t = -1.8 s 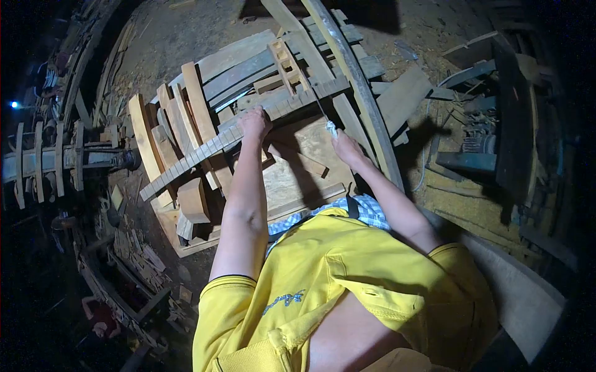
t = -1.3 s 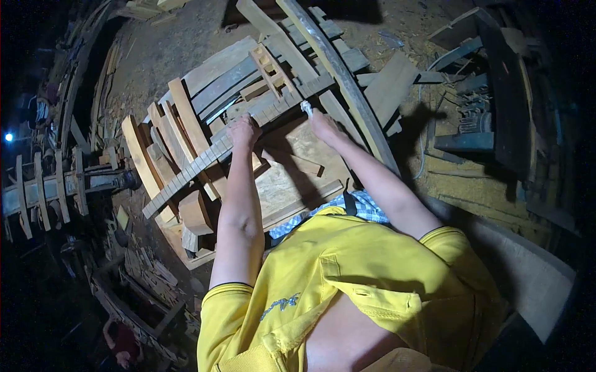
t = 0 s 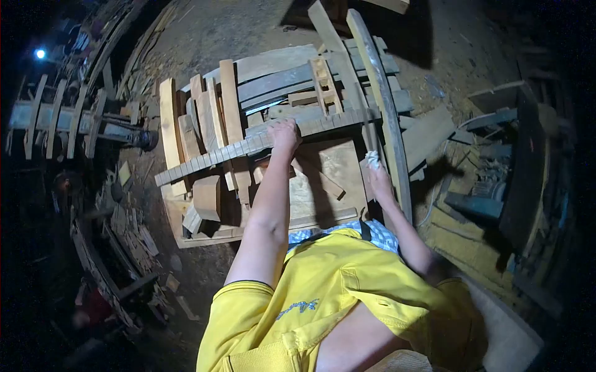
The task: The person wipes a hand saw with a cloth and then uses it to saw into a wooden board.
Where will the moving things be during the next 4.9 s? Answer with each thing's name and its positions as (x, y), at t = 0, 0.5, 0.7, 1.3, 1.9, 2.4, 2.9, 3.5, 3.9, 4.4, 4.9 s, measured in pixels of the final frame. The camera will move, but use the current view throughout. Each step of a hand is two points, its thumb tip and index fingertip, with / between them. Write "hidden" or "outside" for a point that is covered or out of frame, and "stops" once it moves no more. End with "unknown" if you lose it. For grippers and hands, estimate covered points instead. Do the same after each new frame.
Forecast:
thin hand saw with white cloth-wrapped handle: (369, 139) (362, 136) (362, 136) (359, 132) (351, 114) stops
right hand: (371, 165)/(371, 165) (370, 166)/(373, 161) (370, 167)/(373, 162) (364, 158)/(368, 154) (357, 138)/(361, 135) (356, 137)/(360, 135) (357, 138)/(361, 135) (356, 137)/(361, 136) (360, 144)/(363, 140) stops

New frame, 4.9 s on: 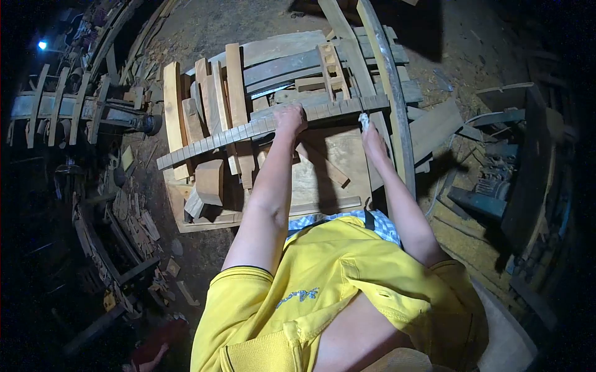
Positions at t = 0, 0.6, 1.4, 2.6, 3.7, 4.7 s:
thin hand saw with white cloth-wrapped handle: (361, 105) (361, 105) (360, 104) (362, 113) (371, 117) (372, 120)
right hand: (365, 131)/(369, 127) (366, 131)/(370, 127) (365, 131)/(369, 128) (368, 139)/(372, 137) (373, 144)/(374, 138) (376, 151)/(378, 148)

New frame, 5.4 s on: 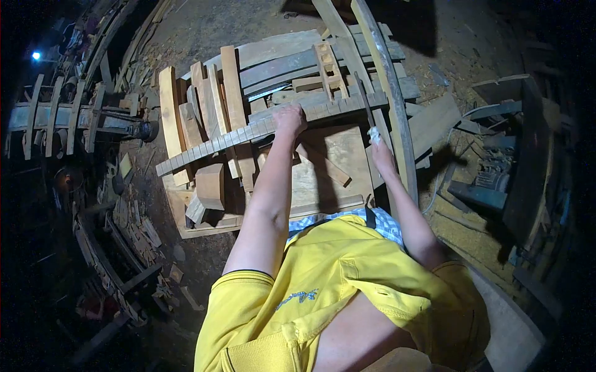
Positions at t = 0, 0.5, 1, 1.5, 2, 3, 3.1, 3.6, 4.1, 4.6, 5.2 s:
thin hand saw with white cloth-wrapped handle: (368, 113) (369, 112) (368, 111) (367, 109) (367, 107) (364, 97) (368, 108) (365, 100) (362, 92) (372, 115) (365, 97)
right hand: (373, 142)/(375, 140) (373, 141)/(375, 140) (373, 138)/(375, 136) (373, 136)/(375, 133) (374, 134)/(376, 132) (370, 121)/(372, 121) (374, 135)/(375, 131) (371, 126)/(373, 122) (367, 116)/(369, 114) (378, 144)/(379, 143) (371, 122)/(372, 122)

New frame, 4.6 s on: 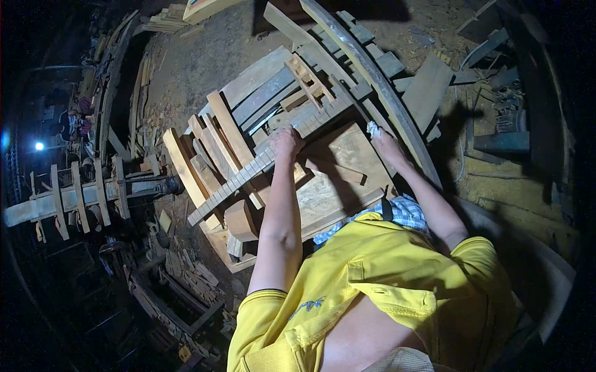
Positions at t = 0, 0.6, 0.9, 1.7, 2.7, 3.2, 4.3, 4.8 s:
thin hand saw with white cloth-wrapped handle: (359, 109) (346, 94) (361, 114) (361, 115) (360, 119) (375, 113) (360, 111) (345, 90)
long curved wooden strip with cross cuts: (273, 152) (273, 153) (272, 155) (270, 156) (254, 146) (261, 142) (278, 129) (275, 131)
left hand: (299, 140)/(289, 133) (298, 141)/(293, 134) (297, 140)/(293, 133) (294, 136)/(290, 129) (283, 129)/(281, 120) (312, 119)/(300, 102) (333, 90)/(331, 101) (333, 91)/(331, 99)
right hand: (375, 136)/(377, 133) (361, 117)/(362, 116) (376, 137)/(376, 130) (375, 144)/(377, 136) (376, 150)/(378, 144) (381, 149)/(387, 135) (377, 145)/(377, 125) (362, 117)/(361, 98)

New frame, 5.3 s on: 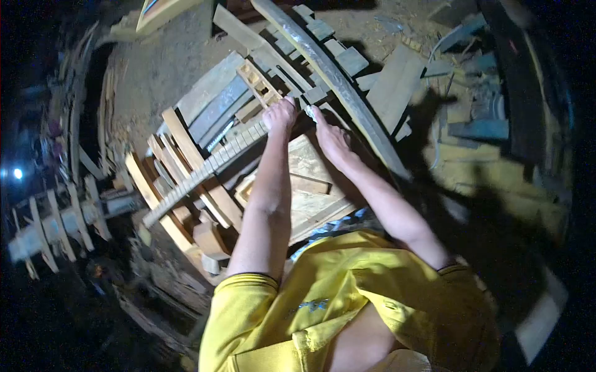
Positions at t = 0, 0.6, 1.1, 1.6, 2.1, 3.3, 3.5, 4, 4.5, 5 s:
thin hand saw with white cloth-wrapped handle: (298, 98) (319, 117) (321, 120) (320, 116) (316, 113) (301, 92) (318, 112) stops
long curved wooden strip with cross cuts: (233, 149) (247, 141) (240, 144) stops
right hand: (319, 125)/(320, 111) (342, 153)/(339, 131) (341, 150)/(339, 137) (340, 142)/(339, 136) (339, 148)/(337, 129) (323, 113)/(333, 122) (338, 136)/(340, 143) (342, 141)/(342, 141) (343, 137)/(344, 150) (344, 147)/(344, 139)

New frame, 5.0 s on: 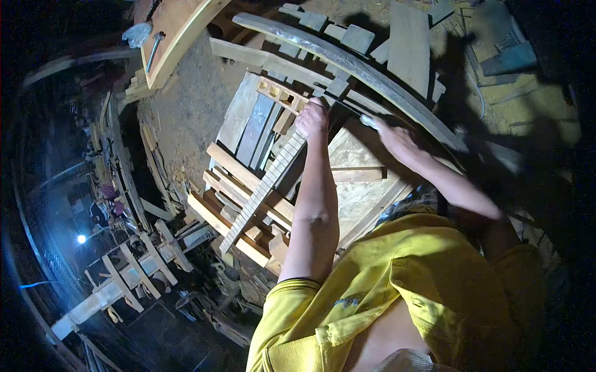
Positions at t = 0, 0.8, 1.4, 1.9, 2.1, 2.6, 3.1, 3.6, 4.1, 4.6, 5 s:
thin hand saw with white cloth-wrapped handle: (347, 107) (320, 92) (337, 101) (337, 102) (332, 99) (338, 109) (347, 107) (320, 93) (316, 90) (316, 90) (326, 96)
right hand: (382, 128)/(380, 120) (347, 104)/(360, 113) (369, 125)/(367, 114) (363, 120)/(374, 126) (360, 111)/(371, 122) (365, 134)/(373, 134) (378, 136)/(377, 127) (349, 103)/(359, 113) (347, 102)/(355, 107) (344, 104)/(357, 107) (360, 117)/(362, 115)

